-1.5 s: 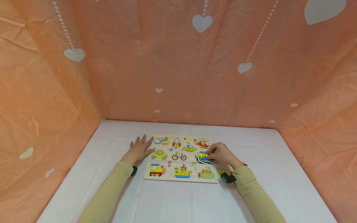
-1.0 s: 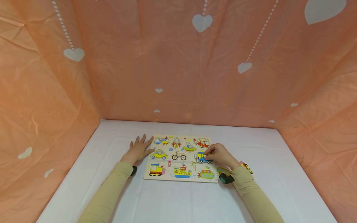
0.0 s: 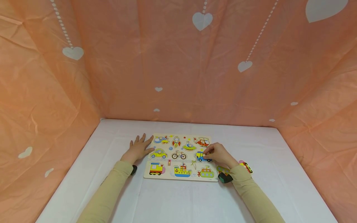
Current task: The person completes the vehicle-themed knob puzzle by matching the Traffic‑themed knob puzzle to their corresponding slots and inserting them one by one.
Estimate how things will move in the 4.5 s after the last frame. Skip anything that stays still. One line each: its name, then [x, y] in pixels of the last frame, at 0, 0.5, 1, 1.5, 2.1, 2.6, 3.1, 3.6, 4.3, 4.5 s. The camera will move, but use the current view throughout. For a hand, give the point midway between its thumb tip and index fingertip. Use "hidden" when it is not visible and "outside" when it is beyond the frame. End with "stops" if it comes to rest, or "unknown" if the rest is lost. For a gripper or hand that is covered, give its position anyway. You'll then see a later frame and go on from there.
right hand: [201, 157] [201, 157] [210, 152] [224, 151] [235, 157] [241, 164] [241, 167] stops

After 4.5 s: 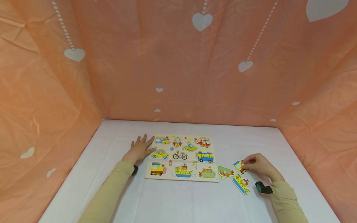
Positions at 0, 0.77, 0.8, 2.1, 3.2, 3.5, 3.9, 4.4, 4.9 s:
yellow and red train puzzle piece: [242, 167] [240, 166] [240, 166] [229, 155] [188, 157] [180, 159] [167, 162] [160, 165] [158, 168]
right hand: [240, 166] [240, 167] [240, 167] [228, 156] [187, 157] [178, 159] [165, 163] [159, 165] [155, 168]

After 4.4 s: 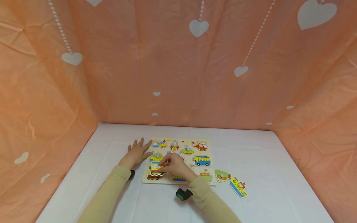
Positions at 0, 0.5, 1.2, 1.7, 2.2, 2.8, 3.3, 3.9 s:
right hand: [156, 169] [153, 172] [151, 173] [151, 173] [151, 174] [152, 173] [160, 169] [186, 165]

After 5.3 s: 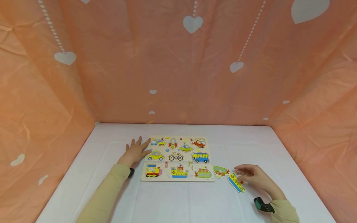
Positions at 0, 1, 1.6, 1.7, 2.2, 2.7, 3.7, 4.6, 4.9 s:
yellow and blue ship puzzle piece: [236, 182] [236, 182] [237, 182] [237, 181] [239, 179] [241, 177] [206, 163] [182, 169] [181, 170]
right hand: [234, 174] [236, 181] [237, 181] [237, 180] [237, 178] [238, 176] [204, 163] [180, 167] [178, 169]

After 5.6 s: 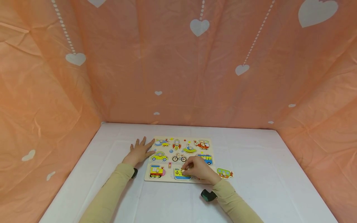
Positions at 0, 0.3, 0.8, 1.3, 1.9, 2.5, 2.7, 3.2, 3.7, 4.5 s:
right hand: [180, 173] [180, 172] [179, 173] [187, 169] [208, 163] [221, 169] [222, 172] [221, 175] [222, 176] [225, 171]

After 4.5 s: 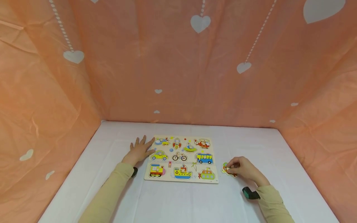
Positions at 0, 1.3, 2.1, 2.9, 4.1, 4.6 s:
green submarine puzzle piece: [229, 169] [229, 171] [228, 170] [221, 171] [209, 174] [207, 174]
right hand: [225, 170] [225, 169] [225, 168] [219, 169] [207, 172] [205, 173]

